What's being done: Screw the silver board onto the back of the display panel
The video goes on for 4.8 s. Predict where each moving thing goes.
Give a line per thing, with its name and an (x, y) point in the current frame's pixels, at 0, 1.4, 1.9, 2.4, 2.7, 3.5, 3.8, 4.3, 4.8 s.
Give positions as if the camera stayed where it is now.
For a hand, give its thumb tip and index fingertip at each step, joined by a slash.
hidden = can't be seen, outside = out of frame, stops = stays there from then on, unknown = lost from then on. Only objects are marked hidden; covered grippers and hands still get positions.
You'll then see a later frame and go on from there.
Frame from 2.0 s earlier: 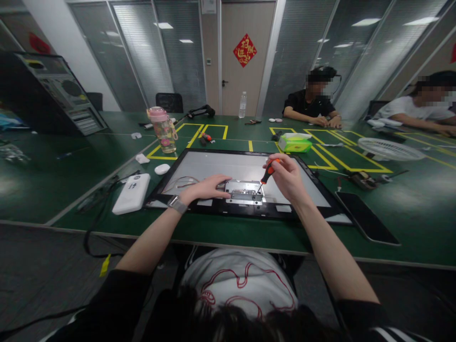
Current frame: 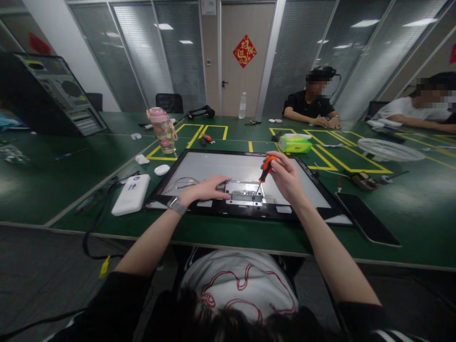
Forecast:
orange and black screwdriver: (264, 176) (265, 177) (265, 177) (268, 171) (266, 169) (243, 174) (242, 175) stops
right hand: (271, 163)/(267, 155) (276, 158)/(268, 155) (275, 159)/(268, 153) (274, 161)/(276, 152) (276, 159)/(278, 154) (245, 162)/(246, 153) (243, 166)/(243, 157) (239, 170)/(241, 157) (252, 163)/(244, 160)

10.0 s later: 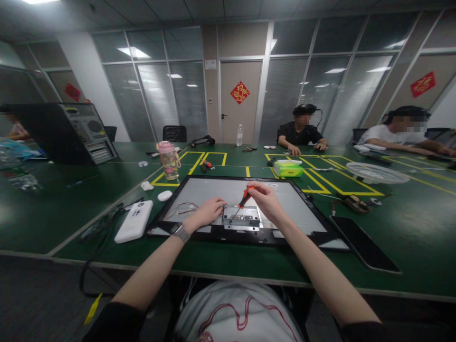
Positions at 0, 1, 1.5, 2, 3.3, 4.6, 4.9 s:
right hand: (248, 190)/(247, 186) (249, 188)/(244, 183) stops

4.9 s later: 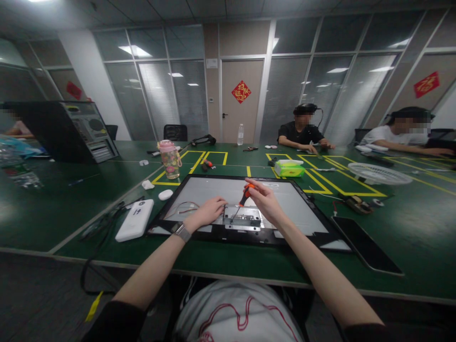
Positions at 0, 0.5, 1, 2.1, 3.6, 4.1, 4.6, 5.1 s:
left hand: (224, 208)/(230, 205) (224, 208)/(230, 205) (224, 208)/(229, 206) (224, 207)/(219, 211) stops

